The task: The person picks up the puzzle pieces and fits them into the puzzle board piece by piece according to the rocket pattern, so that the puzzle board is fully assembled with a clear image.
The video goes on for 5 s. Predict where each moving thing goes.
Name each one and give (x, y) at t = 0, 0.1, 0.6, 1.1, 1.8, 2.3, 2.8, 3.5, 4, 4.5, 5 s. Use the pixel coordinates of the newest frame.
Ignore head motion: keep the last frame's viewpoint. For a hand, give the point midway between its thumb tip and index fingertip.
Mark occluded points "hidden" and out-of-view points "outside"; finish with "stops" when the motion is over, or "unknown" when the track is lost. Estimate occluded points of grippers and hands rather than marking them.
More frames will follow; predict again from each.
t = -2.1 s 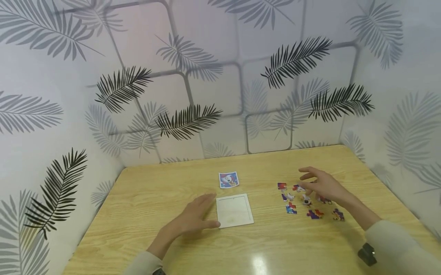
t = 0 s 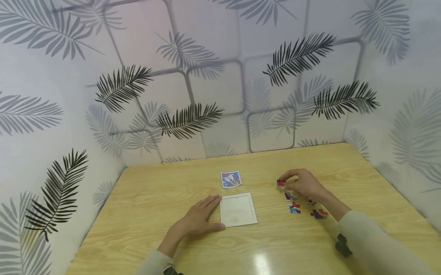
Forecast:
red and purple corner puzzle piece: (281, 183) (278, 183) (263, 185) (249, 189) (233, 199) (227, 203) stops
right hand: (278, 180) (275, 180) (262, 183) (250, 186) (236, 195) (229, 198) (227, 198) (230, 195) (246, 187) (259, 178) (272, 177)

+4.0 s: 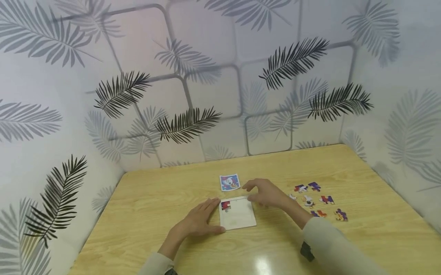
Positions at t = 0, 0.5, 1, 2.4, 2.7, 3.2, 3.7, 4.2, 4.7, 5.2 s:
red, white and purple puzzle piece: (301, 189) (301, 189) hidden (300, 188) (300, 188) (290, 184) (284, 183) (274, 185) (261, 187) (248, 192)
right hand: (245, 189) (258, 180) (270, 179) (297, 183) (295, 183) (287, 181) (282, 181) (273, 183) (261, 185) (249, 189)

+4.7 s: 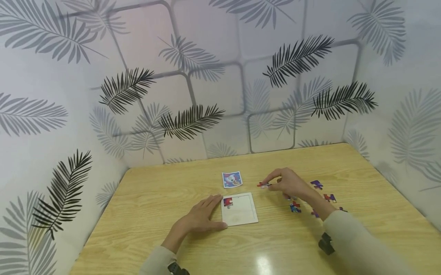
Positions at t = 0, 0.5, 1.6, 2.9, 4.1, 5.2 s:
red, white and purple puzzle piece: (263, 185) (251, 190) (235, 199) stops
right hand: (263, 183) (251, 186) (238, 194) (237, 197) (249, 190) (267, 187)

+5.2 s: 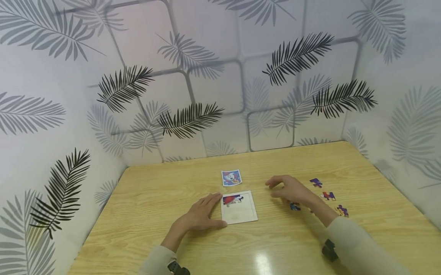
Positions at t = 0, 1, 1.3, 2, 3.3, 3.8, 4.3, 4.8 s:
dark purple corner puzzle piece: (316, 183) (316, 183) (316, 183) (316, 183) (307, 179) (300, 177) (289, 179) (272, 182)
right hand: (266, 185) (291, 179) (298, 177) (310, 177) (300, 177) (294, 176) (284, 179) (269, 181)

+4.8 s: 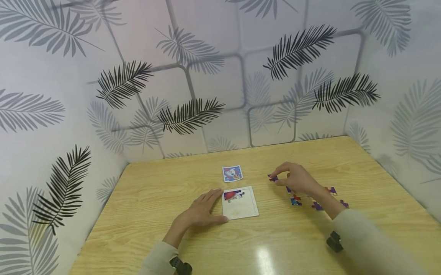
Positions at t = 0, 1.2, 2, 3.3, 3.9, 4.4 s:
dark purple corner puzzle piece: (273, 178) (249, 190) (247, 193) stops
right hand: (270, 177) (249, 187) (246, 191) (245, 192) (250, 187) (257, 185)

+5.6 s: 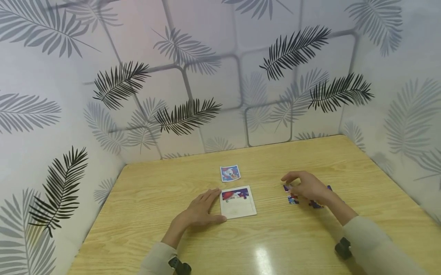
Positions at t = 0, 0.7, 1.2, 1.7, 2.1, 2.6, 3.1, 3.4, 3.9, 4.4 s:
purple and white edge puzzle piece: (287, 188) (288, 187) (289, 187) (282, 186) (274, 187) (263, 190) (251, 194) (245, 197) (237, 198) (229, 201)
right hand: (283, 181) (285, 182) (283, 183) (278, 182) (272, 184) (261, 187) (251, 190) (246, 192) (238, 194) (231, 196)

